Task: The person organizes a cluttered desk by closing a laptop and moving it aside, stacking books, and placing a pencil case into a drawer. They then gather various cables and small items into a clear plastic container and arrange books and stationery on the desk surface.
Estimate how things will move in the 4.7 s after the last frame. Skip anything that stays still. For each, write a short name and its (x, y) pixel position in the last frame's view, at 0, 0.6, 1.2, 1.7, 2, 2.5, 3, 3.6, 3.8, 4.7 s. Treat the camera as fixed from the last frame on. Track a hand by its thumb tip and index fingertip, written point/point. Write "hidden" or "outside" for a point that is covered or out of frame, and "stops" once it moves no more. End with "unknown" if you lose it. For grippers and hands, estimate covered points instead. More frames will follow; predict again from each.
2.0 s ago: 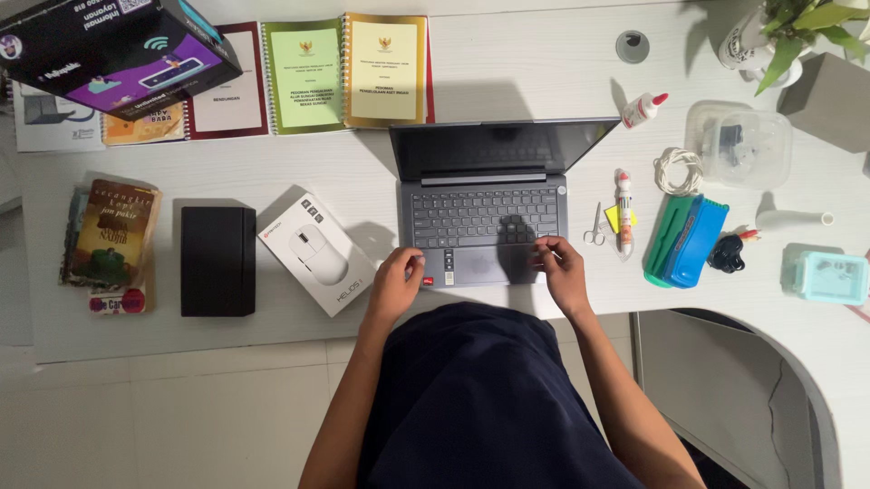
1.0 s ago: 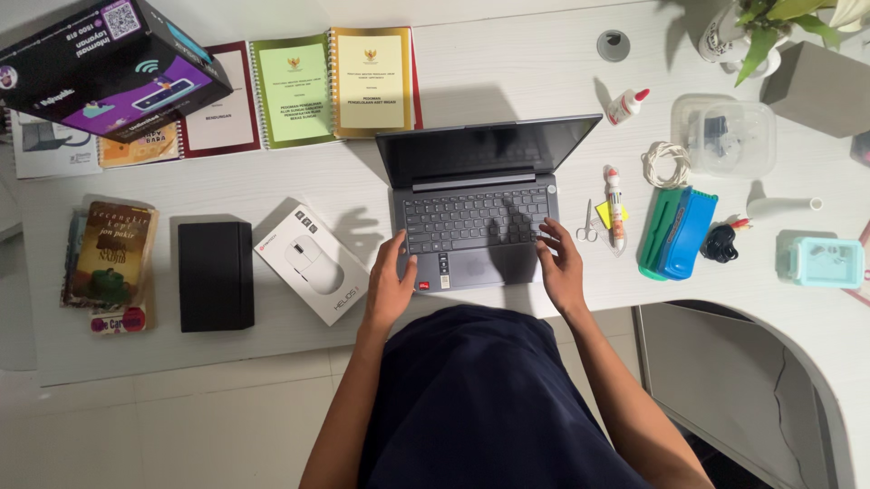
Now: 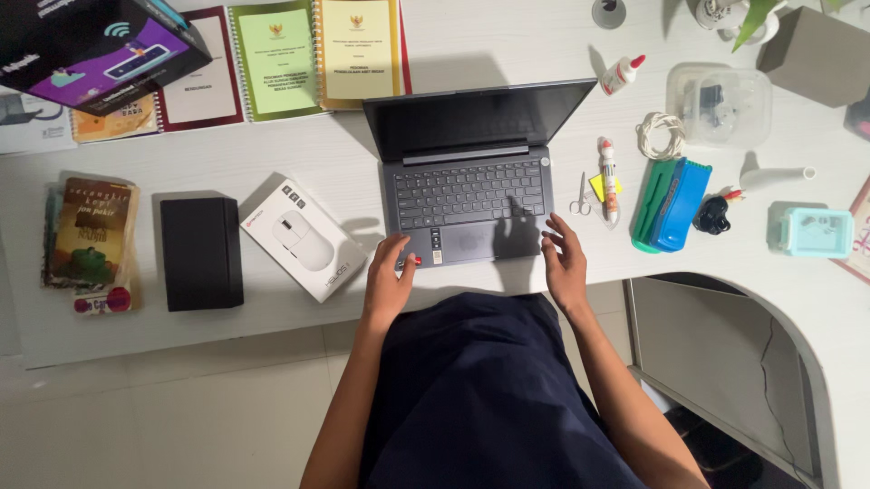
left hand: (411, 255)/(406, 237) (449, 266)/(442, 248) (509, 278)/(478, 249) (510, 295)/(484, 266) (496, 295)/(477, 268) (369, 325)/(360, 308) (335, 334)/(331, 317) (358, 196)/(365, 191) (350, 116)/(359, 127) (366, 94)/(370, 110)
right hand: (545, 241)/(553, 216) (583, 245)/(597, 215) (617, 246)/(620, 219) (609, 229)/(609, 202) (592, 232)/(589, 207) (469, 280)/(462, 274) (436, 309)/(432, 307) (573, 194)/(570, 186) (606, 132)/(604, 123) (597, 76)/(579, 94)

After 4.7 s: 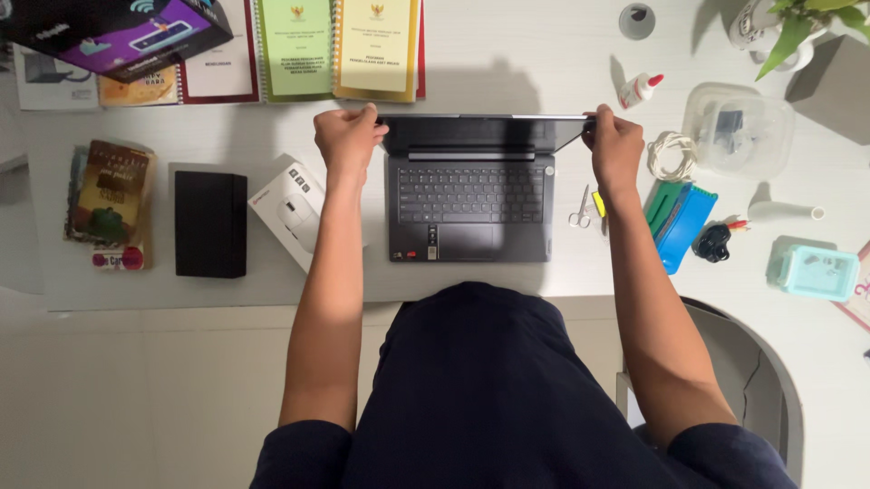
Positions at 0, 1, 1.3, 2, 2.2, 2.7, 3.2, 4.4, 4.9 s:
gray laptop: (472, 187) (480, 205) (481, 205) (478, 201) (479, 202) (474, 204) (476, 209) (514, 59) (511, 47)
left hand: (371, 104)/(374, 118) (392, 245)/(387, 238) (396, 251)/(390, 245) (403, 251)/(395, 246) (401, 251)/(395, 245) (410, 238)/(400, 236) (399, 232)/(397, 221) (437, 89)/(424, 77) (437, 83)/(424, 73)
right hand: (604, 106)/(585, 121) (575, 244)/(575, 245) (566, 251)/(567, 252) (562, 248)/(566, 249) (560, 248)/(565, 249) (549, 234)/(559, 233) (550, 231)/(554, 219) (594, 79)/(592, 73) (595, 68)/(597, 61)

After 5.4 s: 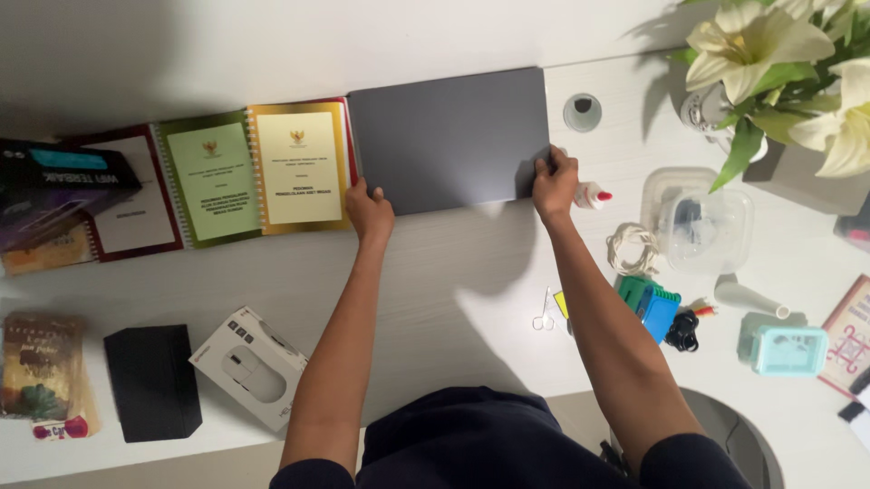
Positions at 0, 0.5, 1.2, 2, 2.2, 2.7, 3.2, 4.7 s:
gray laptop: (450, 140) (448, 135) (462, 160) stops
left hand: (377, 190)/(362, 180) (376, 184)/(360, 175) (418, 268)/(390, 240) (395, 370)/(390, 341) (388, 382)/(388, 354) (390, 404)/(392, 378) (491, 427)/(489, 404) (517, 421)/(508, 403)
right hand: (541, 159)/(549, 146) (538, 153)/(548, 141) (519, 261)/(533, 240) (484, 397)/(498, 377) (468, 423)/(484, 404) (473, 456)/(490, 439) (572, 477)/(585, 457) (649, 419)/(681, 402)

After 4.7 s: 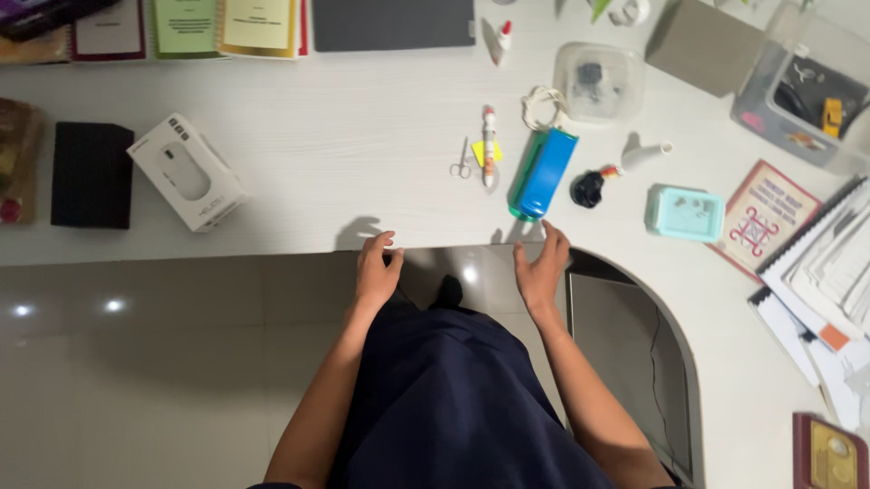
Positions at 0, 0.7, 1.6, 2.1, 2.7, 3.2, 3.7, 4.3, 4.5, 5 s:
white computer mouse box: (186, 171) (186, 171) (228, 187) (223, 194) (234, 176) (214, 157) (29, 150) stops
brown and yellow book with green cup cover: (14, 147) (14, 147) (14, 147) (14, 147) (14, 147) (14, 147) (22, 161) (30, 198) (47, 196) (82, 193)
left hand: (400, 250)/(392, 233) (228, 252)/(209, 244) (231, 237)/(232, 224) (231, 246)/(224, 225) (142, 255)/(142, 245) (15, 232)/(4, 223) (37, 199)/outside (14, 237)/(33, 232) (23, 231)/(37, 227) outside
right hand: (518, 243)/(543, 220) (366, 242)/(368, 221) (248, 215)/(273, 206) (254, 221)/(273, 207) (272, 208)/(298, 194) (262, 191)/(284, 183) (115, 213)/(114, 194) (27, 214)/(56, 212) (49, 212)/(67, 209) (83, 208)/(102, 203)

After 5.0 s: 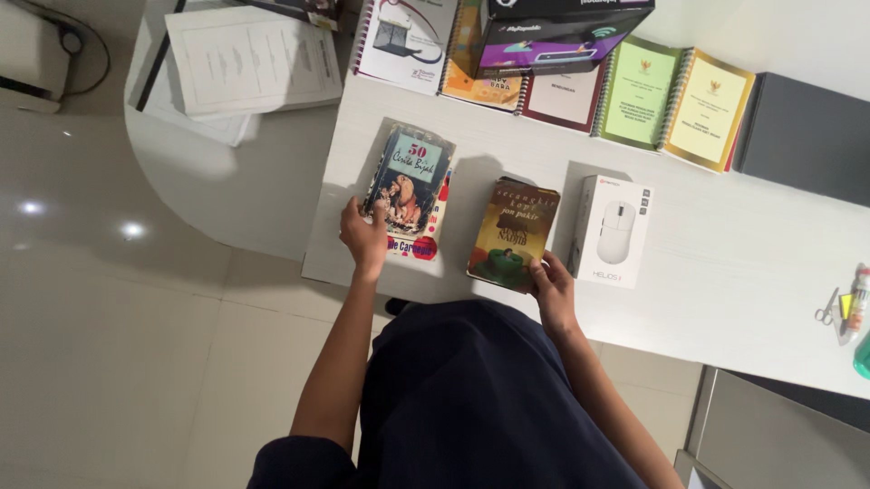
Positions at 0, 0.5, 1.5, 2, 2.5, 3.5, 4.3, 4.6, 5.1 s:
brown and yellow book with green cup cover: (514, 235) (488, 222) (452, 207) (455, 206) (451, 167) (424, 175) stops
teal '50 Cerita Bijak' book: (408, 181) (384, 171) (391, 119) (369, 120) stops
black notebook: (528, 227) (528, 227) (528, 227) (528, 227) (528, 227) (490, 222) (463, 194) stops
left hand: (379, 205)/(357, 199) (359, 202)/(356, 200) (365, 160)/(358, 146) (345, 173)/(318, 159) (398, 253)/(385, 225) (472, 278)/(463, 238) (585, 322)/(592, 297) (677, 349)/(686, 330) (745, 378)/(749, 365)
right hand: (536, 261)/(528, 251) (513, 247)/(506, 236) (470, 237)/(473, 222) (477, 232)/(475, 216) (471, 210)/(481, 185) (541, 319)/(551, 303) (647, 348)/(660, 333) (708, 400)/(715, 387) (761, 453)/(765, 443)

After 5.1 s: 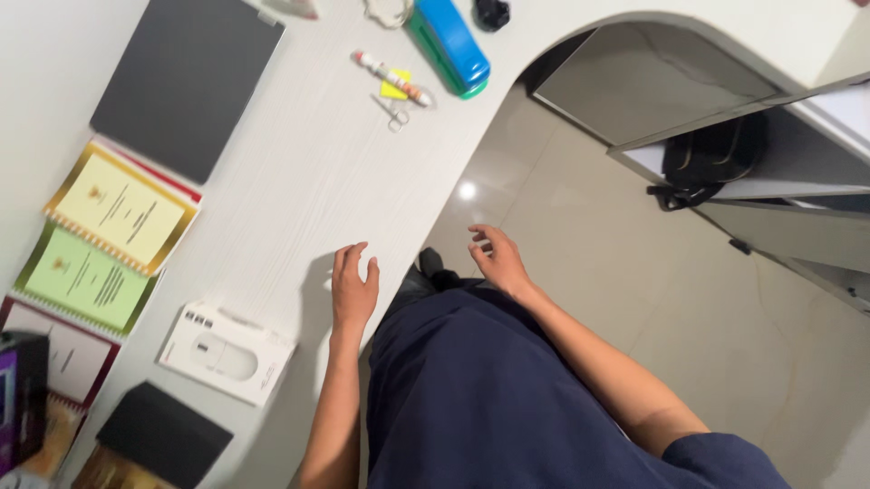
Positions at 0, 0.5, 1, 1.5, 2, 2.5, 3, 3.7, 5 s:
blue and green stapler-shaped pencil case: (449, 46) (449, 46) (449, 46) (441, 26) (456, 68) (466, 86) (423, 155) (364, 244) (272, 416)
left hand: (373, 260)/(365, 244) (392, 237)/(386, 223) (448, 171)/(440, 159) (496, 43)/(427, 38) (493, 81)/(466, 76) (501, 106)/(467, 89) (447, 178)/(404, 183) (361, 299)/(340, 295) (325, 438)/(282, 475)
right hand: (472, 246)/(471, 229) (494, 217)/(492, 201) (534, 153)/(529, 141) (604, 59)/(599, 50) (575, 62)/(565, 51) (488, 81)/(469, 83) (444, 158)/(429, 161) (382, 249)/(374, 251) (294, 458)/(255, 422)

